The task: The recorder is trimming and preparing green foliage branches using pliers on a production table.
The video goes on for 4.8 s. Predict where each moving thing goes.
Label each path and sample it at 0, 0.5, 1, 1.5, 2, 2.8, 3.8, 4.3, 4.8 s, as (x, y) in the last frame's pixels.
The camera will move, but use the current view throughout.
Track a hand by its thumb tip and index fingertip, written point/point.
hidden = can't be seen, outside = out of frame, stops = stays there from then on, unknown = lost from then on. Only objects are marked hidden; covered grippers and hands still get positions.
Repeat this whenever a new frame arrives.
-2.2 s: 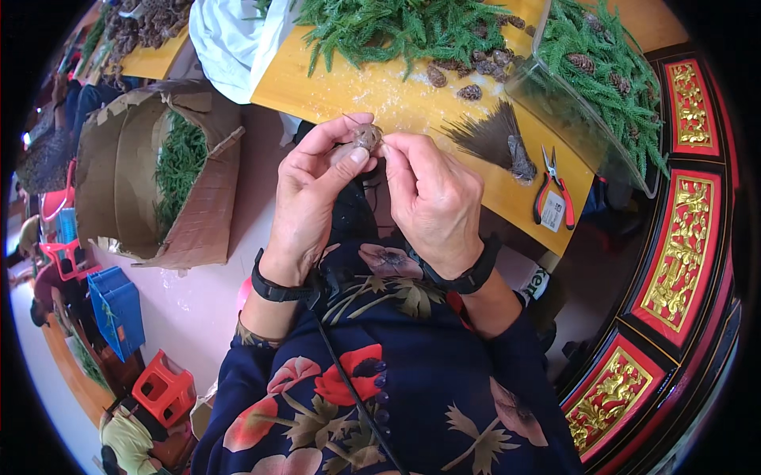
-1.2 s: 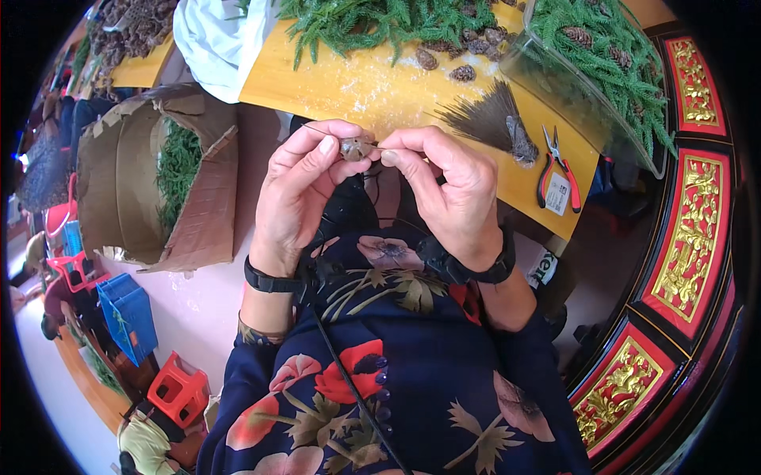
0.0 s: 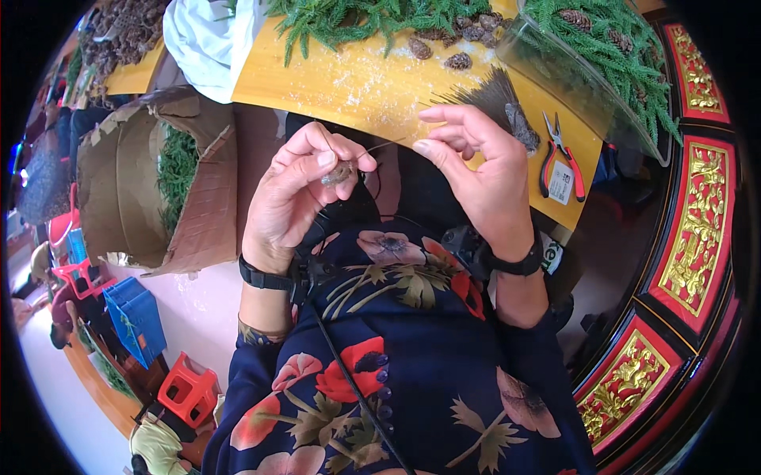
small brown pine cone with wire: (339, 173) (351, 164) (349, 164) (345, 156) (356, 147) (362, 151) (361, 146) stops
left hand: (327, 153)/(337, 152) (352, 154)/(344, 138) (361, 153)/(359, 132) (367, 150)/(362, 129) (371, 154)/(371, 125) (351, 147)/(365, 125) (353, 142)/(352, 111) (350, 144)/(347, 114) (358, 144)/(371, 141)
right hand: (422, 145)/(425, 121) (364, 149)/(356, 137) (375, 139)/(367, 145) (384, 141)/(388, 126) (390, 138)/(394, 128) (391, 145)/(393, 137) (385, 135)/(386, 120) (377, 143)/(378, 124) (378, 137)/(378, 135)

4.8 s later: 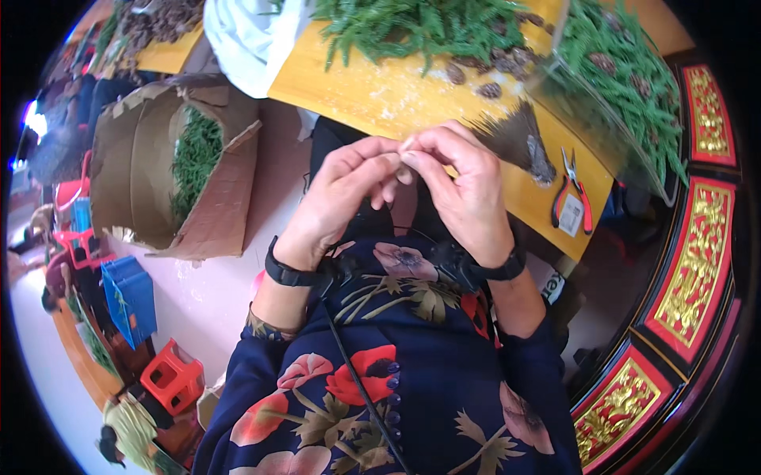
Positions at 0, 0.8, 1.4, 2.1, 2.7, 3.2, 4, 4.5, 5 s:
small brown pine cone with wire: (392, 159) (392, 159) (394, 166) (401, 164) (406, 163) (418, 172) (462, 164) (476, 173) (474, 178)
left hand: (395, 156)/(406, 156) (390, 152)/(401, 164) (391, 157)/(397, 170) (402, 160)/(409, 176) (421, 165)/(419, 172) (426, 174)/(426, 181) (472, 172)/(459, 155) (498, 40)/(478, 17) (461, 46)/(446, 23)
right hand: (414, 153)/(414, 151) (415, 158)/(416, 148) (422, 170)/(421, 162) (427, 171)/(423, 157) (461, 161)/(455, 143) (449, 170)/(445, 164) (482, 154)/(473, 150) (498, 173)/(490, 171) (497, 177)/(489, 177)

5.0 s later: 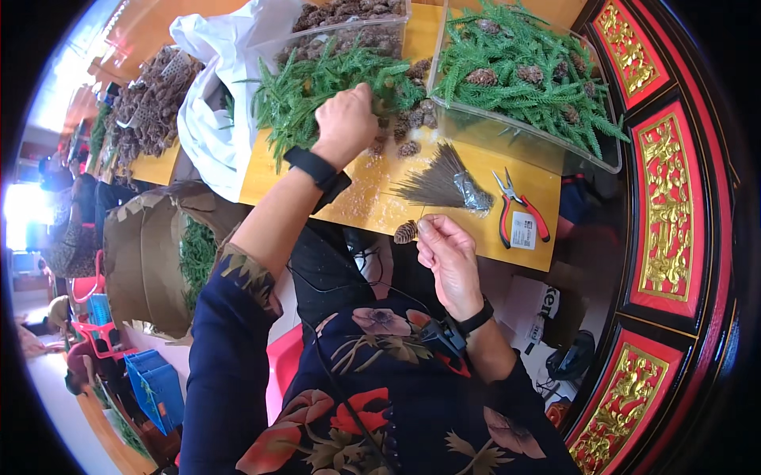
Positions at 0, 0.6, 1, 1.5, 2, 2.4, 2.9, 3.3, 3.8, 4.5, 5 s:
small brown pine cone with wire: (405, 233) (400, 230) (376, 230) (349, 224) (356, 221) (368, 222) (388, 216) (364, 225) (342, 232) (329, 238) (328, 242)
green artificial pine sprig: (378, 95) (327, 134) (334, 188) (347, 185) (352, 185) (348, 188) (342, 186) (331, 183) (338, 192) (322, 197) (333, 204)
left hand: (376, 117)/(358, 101) (304, 131)/(308, 120) (312, 164)/(306, 152) (326, 186)/(318, 172) (333, 196)/(325, 185) (324, 191)/(325, 184) (309, 193)/(315, 184) (324, 207)/(317, 197) (316, 206)/(320, 201) (303, 208)/(306, 205) (315, 215)/(319, 210)
right hand: (424, 225)/(419, 226) (417, 222)/(413, 224) (395, 213)/(391, 213) (370, 206)/(363, 207) (377, 203)/(372, 204) (389, 205)/(383, 203) (407, 204)/(403, 202) (382, 211)/(380, 209) (355, 220)/(357, 217) (339, 222)/(341, 220) (341, 219)/(343, 217)

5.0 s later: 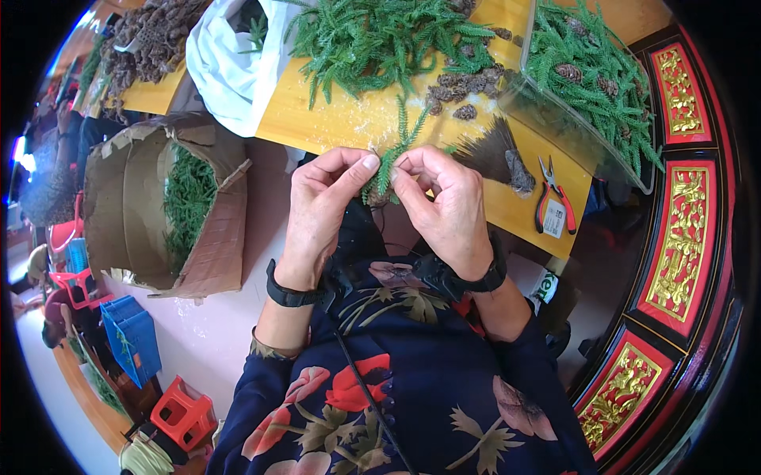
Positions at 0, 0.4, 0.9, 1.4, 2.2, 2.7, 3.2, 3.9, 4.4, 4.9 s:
green artificial pine sprig: (392, 154) (394, 154) (394, 149) (390, 154) (391, 159) (389, 160) (389, 165) (382, 169) (381, 202) (398, 219)
left hand: (371, 163)/(373, 158) (371, 162)/(371, 155) (364, 163)/(370, 153) (363, 162)/(376, 158) (370, 167)/(377, 167) (369, 167)/(375, 158) (370, 171)/(374, 164) (375, 176)/(368, 177) (376, 190)/(374, 188) (396, 204)/(396, 198)
right hand: (399, 173)/(401, 171) (402, 178)/(406, 176) (401, 179)/(408, 179) (399, 185)/(405, 180) (395, 194)/(402, 177) (395, 184)/(403, 166) (396, 185)/(419, 159) (389, 191)/(417, 162) (385, 185)/(378, 167) (400, 187)/(400, 191)

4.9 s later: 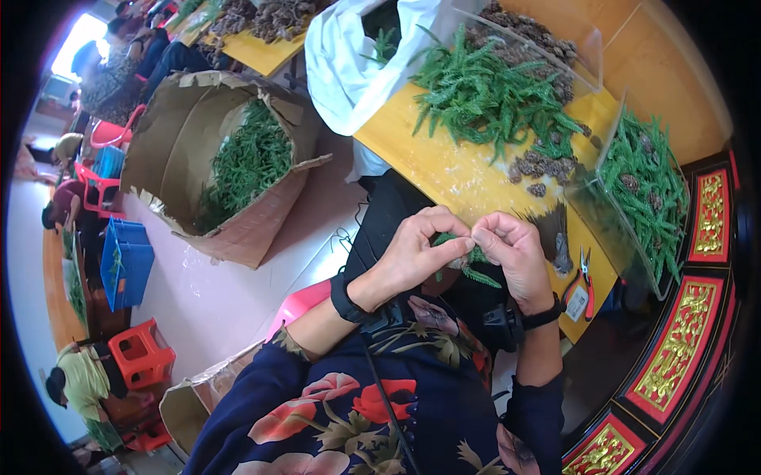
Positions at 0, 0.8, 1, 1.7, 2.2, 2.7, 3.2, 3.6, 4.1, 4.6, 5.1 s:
small brown pine cone with wire: hidden hidden hidden (432, 237) (438, 222) (438, 215) hidden hidden hidden hidden hidden
green artificial pine sprig: (464, 258) (455, 263) (445, 262) (440, 264) (442, 247) (441, 236) (448, 237) (446, 239) (452, 241) (457, 245) (468, 240)
left hand: (466, 245)/(466, 240) (462, 230)/(465, 230) (457, 225)/(462, 226) (454, 222)/(460, 231) (465, 206)/(467, 210) (461, 195)/(464, 198) (471, 215)/(473, 216) (465, 213)/(468, 217) (474, 219)/(477, 222) (477, 227)/(480, 228) (481, 218)/(485, 211)
right hand: (476, 231)/(474, 235) (476, 228)/(475, 222) (485, 226)/(486, 206) (483, 229)/(479, 218) (485, 211)/(480, 206) (490, 204)/(484, 176) (494, 224)/(490, 200) (501, 229)/(501, 216) (513, 231)/(509, 209) (508, 227)/(507, 211) (582, 261)/(596, 259)

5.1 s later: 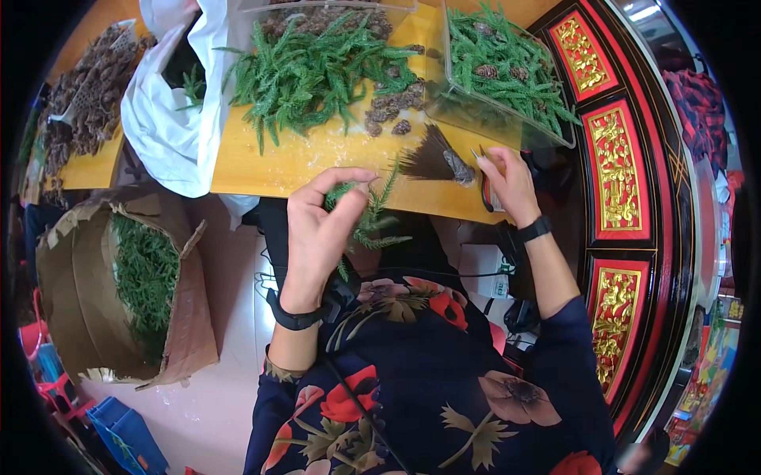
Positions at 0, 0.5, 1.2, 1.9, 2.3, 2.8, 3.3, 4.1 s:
green artificial pine sprig: (369, 220) (395, 225) (390, 222) (387, 229) (389, 226) (389, 223) (390, 223) hidden
red and black needle-nose pliers: (487, 180) (489, 177) (480, 191) (424, 202) stops
left hand: (367, 193)/(366, 183) (375, 191)/(386, 186) (367, 193)/(376, 185) (373, 197)/(382, 196) (378, 201)/(382, 199) (377, 194)/(381, 189) (382, 195)/(385, 192) unknown
right hand: (480, 162)/(493, 152) (483, 195)/(500, 171) (465, 199)/(476, 194) (424, 217)/(429, 195) (420, 222)/(426, 204) (414, 226)/(427, 209) (416, 228)/(429, 211) (421, 223)/(435, 205)

